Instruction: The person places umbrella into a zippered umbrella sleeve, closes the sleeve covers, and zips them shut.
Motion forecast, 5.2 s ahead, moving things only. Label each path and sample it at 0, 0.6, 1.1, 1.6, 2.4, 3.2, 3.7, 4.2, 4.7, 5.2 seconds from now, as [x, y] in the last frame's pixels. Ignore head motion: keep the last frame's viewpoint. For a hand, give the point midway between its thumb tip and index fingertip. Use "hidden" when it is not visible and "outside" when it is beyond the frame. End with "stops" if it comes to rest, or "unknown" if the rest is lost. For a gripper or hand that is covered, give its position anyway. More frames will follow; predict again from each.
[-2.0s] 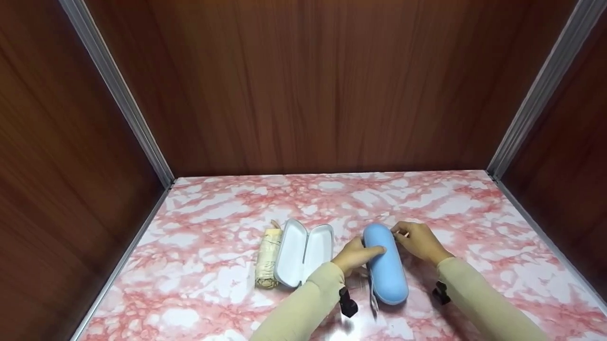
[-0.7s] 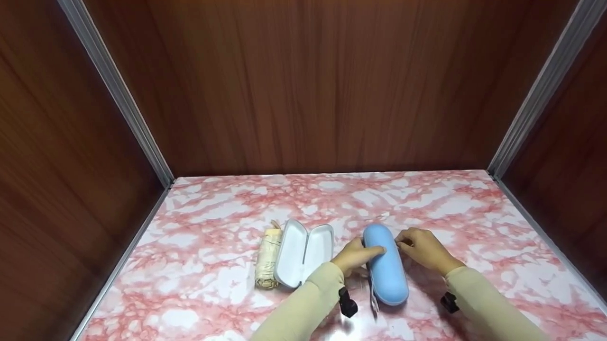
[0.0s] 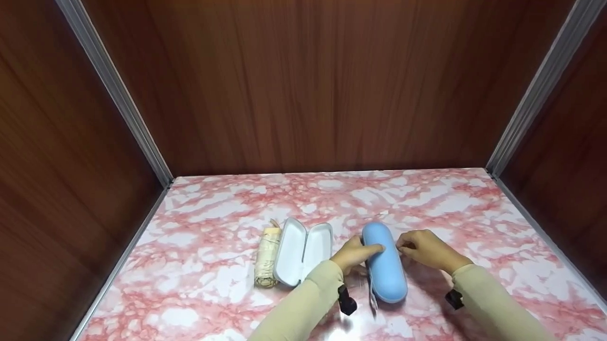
right hand: [402, 246] [405, 253] [407, 258] [409, 261] [410, 266] [411, 271] [413, 275] [413, 275] [415, 278] [418, 286]

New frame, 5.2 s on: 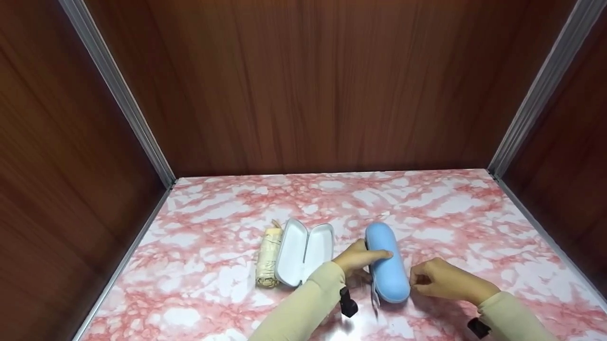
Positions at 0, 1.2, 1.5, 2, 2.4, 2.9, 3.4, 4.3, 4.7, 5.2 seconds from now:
right hand: [419, 287] [417, 297] [417, 297] [414, 303] [414, 304] [417, 283] [405, 248] [389, 240] stops

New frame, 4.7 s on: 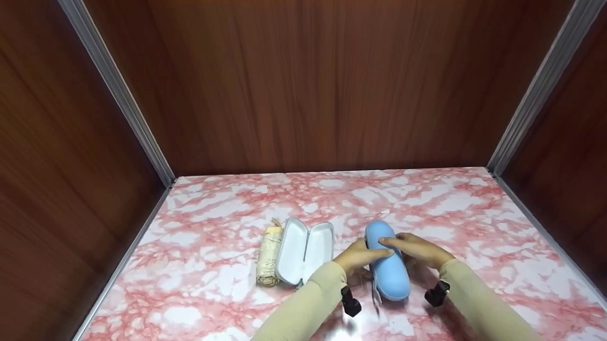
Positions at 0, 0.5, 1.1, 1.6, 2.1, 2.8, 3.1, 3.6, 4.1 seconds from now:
left hand: [393, 245] [390, 249] [395, 263] [410, 290] [412, 295] [415, 296] [414, 298] [413, 302] [408, 304]

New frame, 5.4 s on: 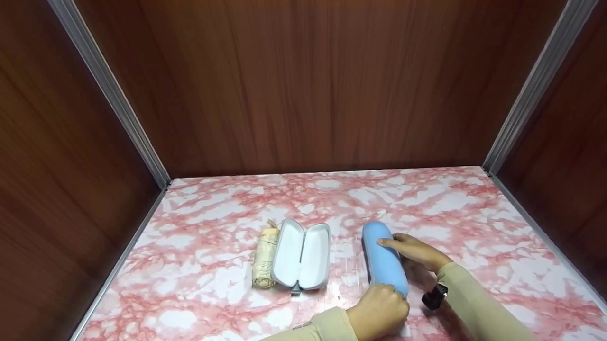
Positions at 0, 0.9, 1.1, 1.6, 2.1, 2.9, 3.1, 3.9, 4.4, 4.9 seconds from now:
left hand: [402, 304] [400, 306] [396, 307] [392, 306] [391, 305] [387, 302] [387, 302] [381, 297] [379, 294] [376, 289]

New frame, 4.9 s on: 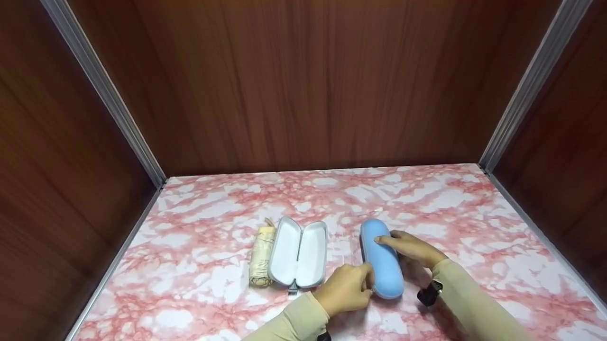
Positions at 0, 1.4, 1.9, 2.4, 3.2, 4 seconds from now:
left hand: [374, 286] [366, 277] [366, 275] [366, 276] [369, 275] [347, 263]

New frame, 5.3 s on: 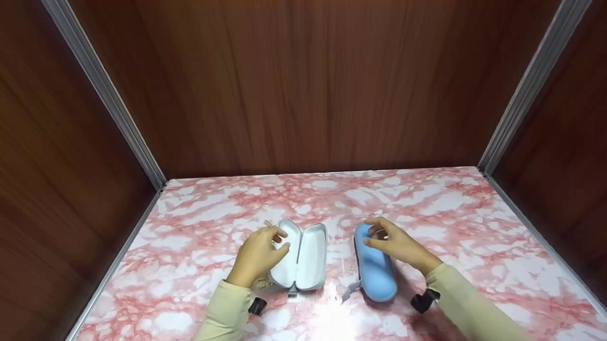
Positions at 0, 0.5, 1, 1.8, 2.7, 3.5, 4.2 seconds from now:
left hand: [293, 237] [285, 238] [283, 238] [281, 242] [283, 254] [285, 259] [287, 257]
right hand: [368, 228] [348, 231] [336, 235] [329, 242] [328, 234] [324, 238] [321, 236]

